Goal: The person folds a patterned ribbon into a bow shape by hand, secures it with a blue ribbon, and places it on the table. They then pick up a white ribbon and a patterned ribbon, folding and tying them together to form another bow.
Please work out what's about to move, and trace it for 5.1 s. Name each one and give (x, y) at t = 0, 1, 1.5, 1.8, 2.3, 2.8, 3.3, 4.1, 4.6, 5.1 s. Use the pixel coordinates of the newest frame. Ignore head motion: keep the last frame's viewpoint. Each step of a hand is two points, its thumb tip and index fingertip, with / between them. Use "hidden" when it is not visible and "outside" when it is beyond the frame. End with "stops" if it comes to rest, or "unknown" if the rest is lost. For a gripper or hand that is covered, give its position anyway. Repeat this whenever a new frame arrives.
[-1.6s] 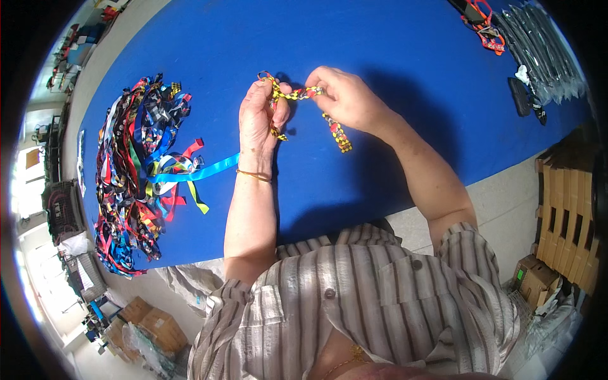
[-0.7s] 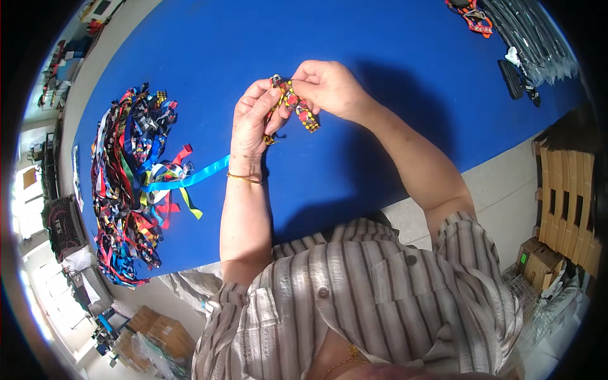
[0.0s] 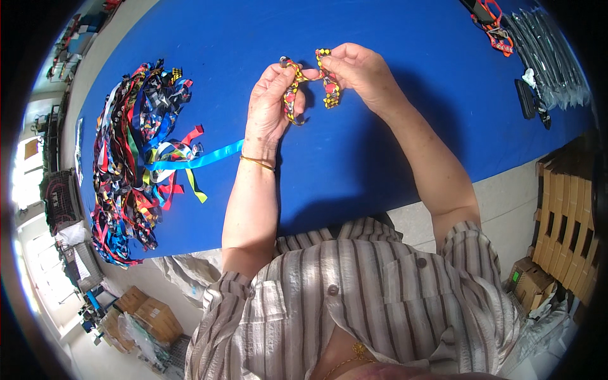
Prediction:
yellow and black checkered ribbon: (306, 80) (313, 80) (318, 84) (321, 86) (326, 92) (298, 73) (307, 78) (307, 78) (309, 79) (312, 75)
left hand: (285, 67)/(295, 67) (295, 69)/(305, 69) (303, 80)/(312, 76) (304, 80)/(315, 76) (312, 85)/(318, 84) (279, 67)/(288, 67) (293, 73)/(302, 70) (293, 70)/(304, 70) (301, 74)/(308, 72) (285, 67)/(294, 67)
right hand: (324, 60)/(325, 65) (325, 63)/(323, 52) (323, 60)/(322, 55) (321, 64)/(322, 56) (317, 68)/(319, 61) (318, 85)/(324, 92) (316, 77)/(314, 88) (317, 75)/(313, 80) (315, 74)/(313, 81) (321, 64)/(319, 70)

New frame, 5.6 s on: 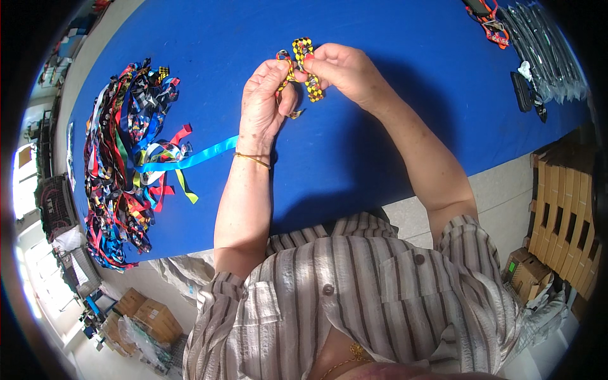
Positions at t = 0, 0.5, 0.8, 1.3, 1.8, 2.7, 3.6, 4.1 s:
yellow and black checkered ribbon: (299, 72) (300, 73) (299, 74) (297, 71) (305, 74) (317, 84) (307, 79) (309, 80)
left hand: (278, 62)/(289, 66) (280, 63)/(290, 69) (275, 60)/(286, 66) (282, 61)/(291, 62) (297, 68)/(294, 68) (310, 71)/(305, 75) (299, 78)/(290, 80) (305, 83)/(292, 85)
right hand: (307, 63)/(309, 70) (303, 67)/(309, 76) (304, 67)/(311, 75) (305, 77)/(318, 81) (312, 81)/(326, 82) (311, 69)/(316, 73) (312, 87)/(313, 77) (314, 89)/(314, 74)

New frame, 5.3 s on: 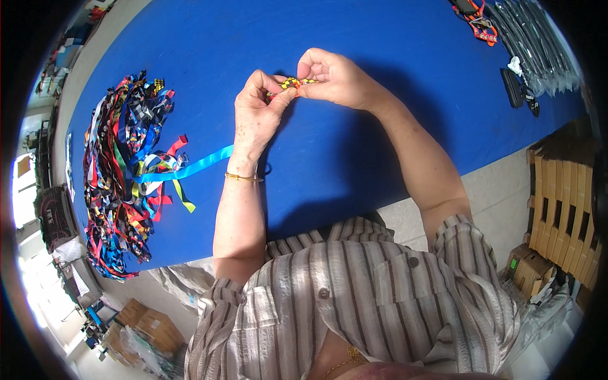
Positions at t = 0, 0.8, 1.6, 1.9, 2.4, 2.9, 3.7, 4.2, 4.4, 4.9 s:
yellow and black checkered ribbon: (295, 84) (313, 93) (301, 77) (294, 70) (295, 77) (296, 94) (294, 91) (295, 95) stops
left hand: (295, 89)/(281, 92) (295, 92)/(291, 95) (294, 83)/(292, 81) (296, 85)/(287, 80) (276, 79)/(282, 62) (292, 83)/(292, 70) (287, 82)/(291, 81) (289, 86)/(293, 83) stops
right hand: (298, 91)/(302, 79) (301, 65)/(300, 81) (305, 65)/(306, 71) (311, 54)/(316, 53) (310, 59)/(313, 58) (300, 71)/(302, 73) (302, 79)/(300, 81) (304, 82)/(304, 82) stops

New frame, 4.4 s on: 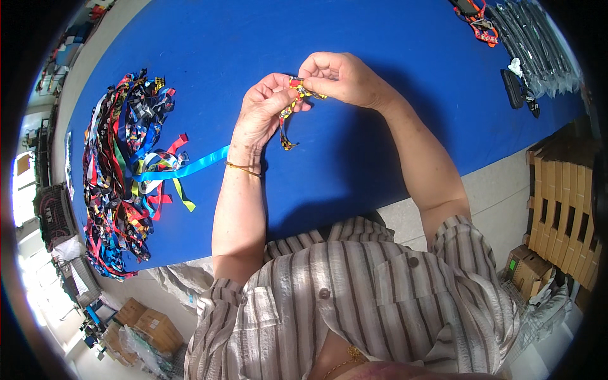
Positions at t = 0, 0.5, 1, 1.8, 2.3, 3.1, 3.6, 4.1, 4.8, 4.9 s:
yellow and black checkered ribbon: (297, 94) (298, 96) (300, 99) (302, 98) (304, 92) (290, 76) (316, 95) (315, 93) (285, 79) (287, 78)
left hand: (292, 86)/(295, 84) (292, 88)/(296, 85) (298, 92)/(301, 87) (300, 93)/(298, 92) (302, 93)/(300, 88) (275, 69)/(287, 70) (310, 88)/(310, 89) (307, 86)/(308, 90) (269, 71)/(270, 74) (271, 71)/(272, 73)
right hand: (306, 84)/(303, 83) (306, 83)/(304, 83) (310, 79)/(310, 78) (309, 79)/(309, 78) (315, 69)/(315, 67) (302, 69)/(303, 69) (304, 72)/(300, 71) (301, 70)/(301, 70) (293, 102)/(299, 104) (296, 100)/(301, 100)

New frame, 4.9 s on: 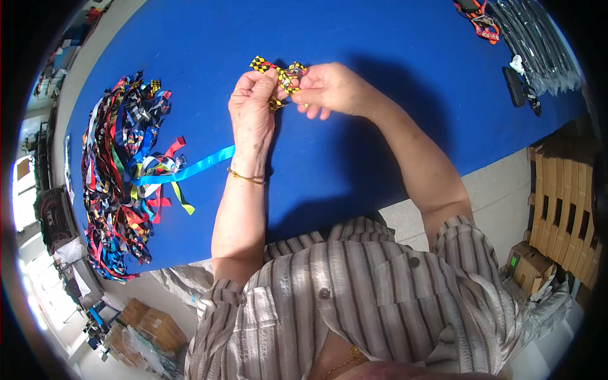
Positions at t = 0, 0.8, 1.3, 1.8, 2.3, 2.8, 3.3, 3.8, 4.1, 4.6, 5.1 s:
yellow and black checkered ribbon: (283, 78) (295, 86) (303, 71) (292, 85) (310, 88) (313, 87) (302, 81) (307, 80) stops
left hand: (267, 71)/(268, 73) (291, 80)/(290, 72) (283, 75)/(272, 64) (286, 74)/(299, 77) (301, 85)/(308, 89) (307, 89)/(311, 94) (280, 81)/(284, 86) (293, 92)/(303, 75) (301, 96)/(309, 75) (306, 105)/(309, 78) (304, 108)/(308, 77)
right hand: (293, 101)/(298, 100) (304, 66)/(305, 75) (311, 55)/(315, 65) (309, 46)/(301, 67) (303, 74)/(304, 74) (302, 67)/(306, 69) (309, 73)/(317, 72) (323, 77)/(344, 75) (330, 94)/(344, 85) (318, 79)/(310, 68) (331, 92)/(312, 63)

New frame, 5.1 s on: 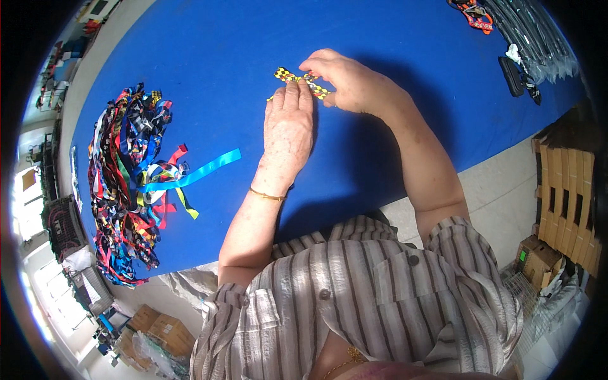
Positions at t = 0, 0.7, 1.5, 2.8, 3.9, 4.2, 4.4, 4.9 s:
yellow and black checkered ribbon: (304, 82) (302, 80) (289, 90) stops
blue ribbon with a printed side: (192, 178) (192, 178) (192, 178) (193, 213) (251, 112) (224, 207) (245, 211) (258, 207)
left hand: (301, 111)/(303, 81) (304, 109)/(312, 78) (197, 154)/(197, 142) (261, 155)/(258, 148) (239, 169)/(266, 174) (234, 204)/(266, 207) (249, 205)/(270, 215) (246, 184)/(253, 190)
right hand: (327, 94)/(306, 66) (326, 97)/(318, 53) (329, 56)/(325, 44) (282, 142)/(258, 118) (320, 34)/(294, 52) (270, 118)/(270, 118) (280, 168)/(253, 149) (282, 163)/(287, 171)

